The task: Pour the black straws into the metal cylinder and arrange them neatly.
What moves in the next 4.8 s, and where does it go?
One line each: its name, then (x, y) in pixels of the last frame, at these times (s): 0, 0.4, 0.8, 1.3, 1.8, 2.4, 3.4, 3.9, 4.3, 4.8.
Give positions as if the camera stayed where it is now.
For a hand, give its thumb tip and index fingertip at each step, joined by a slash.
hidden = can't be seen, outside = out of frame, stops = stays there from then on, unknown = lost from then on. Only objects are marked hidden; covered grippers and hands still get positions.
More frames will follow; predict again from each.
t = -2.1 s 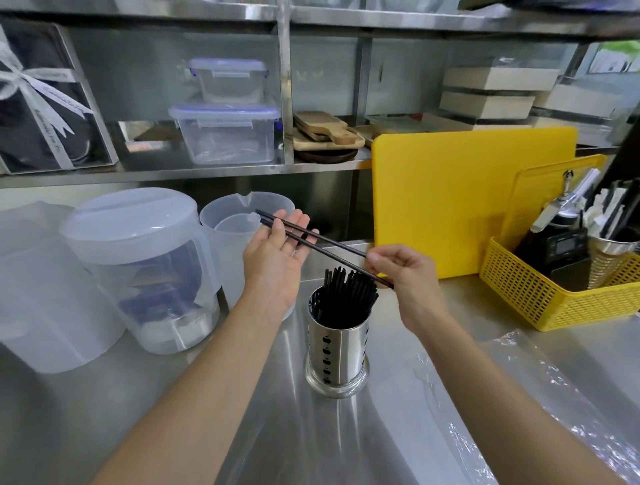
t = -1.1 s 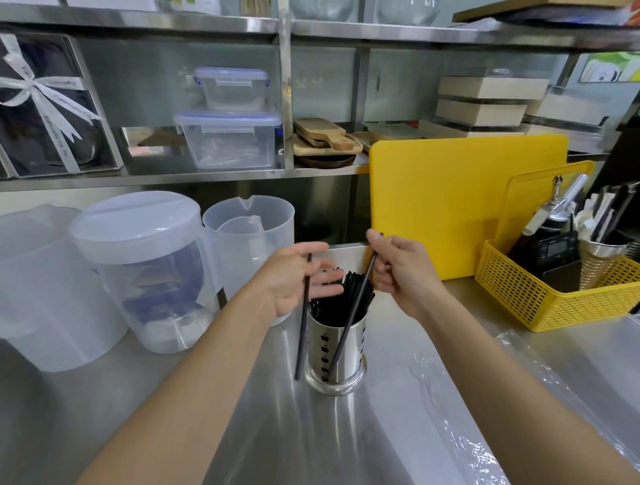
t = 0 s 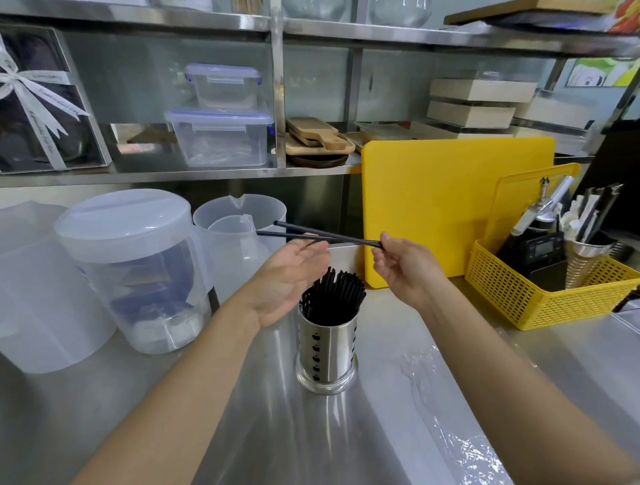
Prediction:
single black straw: (318, 238) (316, 220) (336, 281) hidden hidden hidden hidden hidden hidden hidden
single black straw: (329, 234) (313, 214) (340, 273) hidden hidden hidden hidden hidden hidden hidden
left hand: (329, 258)/(326, 237) (321, 207)/(331, 211) (347, 283)/(354, 293) (347, 316)/(343, 308) (347, 314)/(347, 296) (329, 271)/(326, 253) (324, 278)/(330, 259) (307, 243)/(330, 251) (320, 269)/(325, 258) (316, 283)/(323, 262)
right hand: (380, 236)/(380, 242) (365, 230)/(368, 234) (329, 267)/(330, 265) (332, 302)/(335, 303) (330, 300)/(325, 300) (377, 284)/(367, 281) (341, 282)/(340, 272) (361, 256)/(338, 269) stops

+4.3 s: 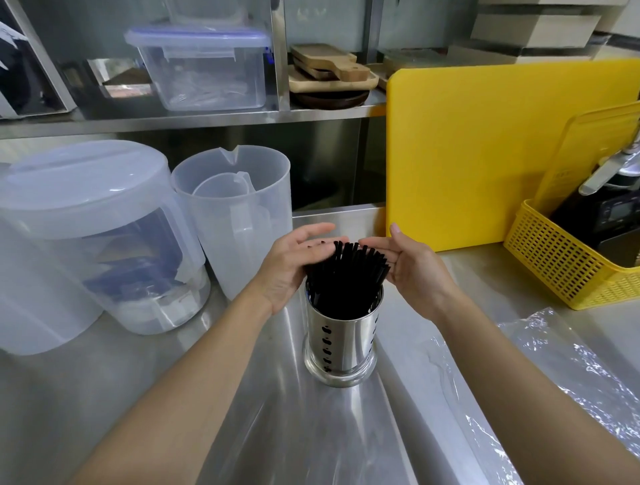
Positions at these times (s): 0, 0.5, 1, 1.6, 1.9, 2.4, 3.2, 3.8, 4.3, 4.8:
single black straw: hidden hidden hidden hidden (335, 280) (306, 198) (404, 196) hidden hidden hidden
bunch of black straws: (345, 280) (340, 281) (342, 282) (346, 283) (345, 281) (346, 282) (346, 282) (352, 283) (348, 271) (334, 267)
left hand: (333, 245)/(340, 229) (329, 262)/(338, 235) (343, 255)/(347, 237) (349, 248)/(352, 245) (346, 237)/(346, 232) (265, 147)/(265, 143) (315, 230)/(330, 239) (349, 264)/(351, 272) (346, 280)/(343, 280) (457, 284)/(432, 257)
right hand: (388, 227)/(356, 244) (383, 230)/(355, 245) (364, 252)/(352, 246) (365, 252)/(353, 247) (365, 248)/(353, 245) (374, 238)/(355, 204) (464, 149)/(435, 166) (345, 241)/(355, 241) (348, 253)/(347, 245) (475, 278)/(481, 236)

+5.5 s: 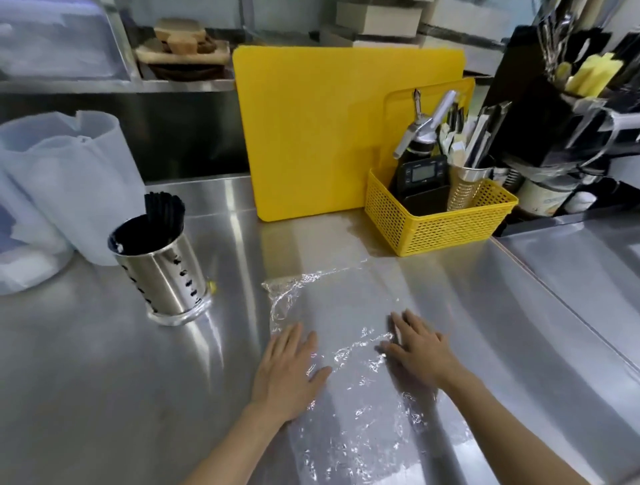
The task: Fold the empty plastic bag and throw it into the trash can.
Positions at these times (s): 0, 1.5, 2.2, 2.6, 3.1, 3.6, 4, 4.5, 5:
clear plastic bag: (355, 375) (341, 431) (315, 445) (301, 378) (306, 387) (313, 428) (308, 402) (320, 409) (413, 456)
left hand: (331, 359)/(314, 344) (228, 381)/(244, 393) (270, 338)/(304, 340) (190, 330)/(243, 335) (273, 372)/(278, 381) (236, 392)/(265, 404) (226, 388)/(254, 395) (298, 430)/(280, 431) (382, 467)/outside
right hand: (380, 339)/(391, 309) (414, 367)/(416, 365) (351, 370)/(333, 357) (348, 344)/(352, 335) (351, 369)/(352, 353) (371, 372)/(364, 377) (362, 384)/(342, 354) (376, 421)/(380, 408) (478, 474)/(484, 469)

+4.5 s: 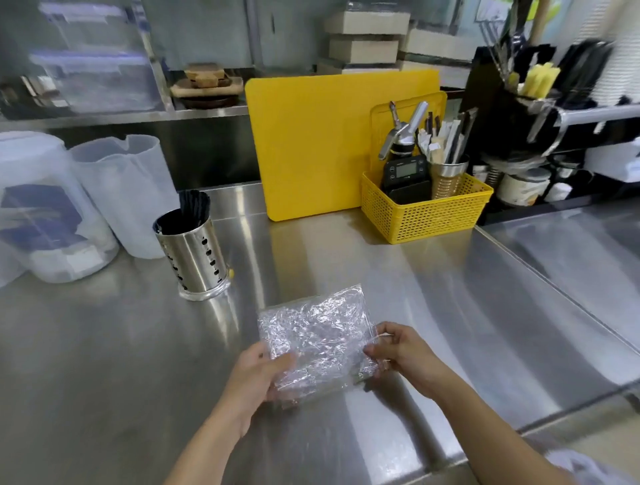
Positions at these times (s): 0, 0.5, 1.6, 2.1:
clear plastic bag: (318, 343) (389, 368) outside outside
left hand: (301, 355)/(287, 360) (365, 376)/(354, 387) outside outside/(554, 474)
right hand: (364, 353)/(367, 343) (444, 385)/(448, 379) outside outside/(587, 480)

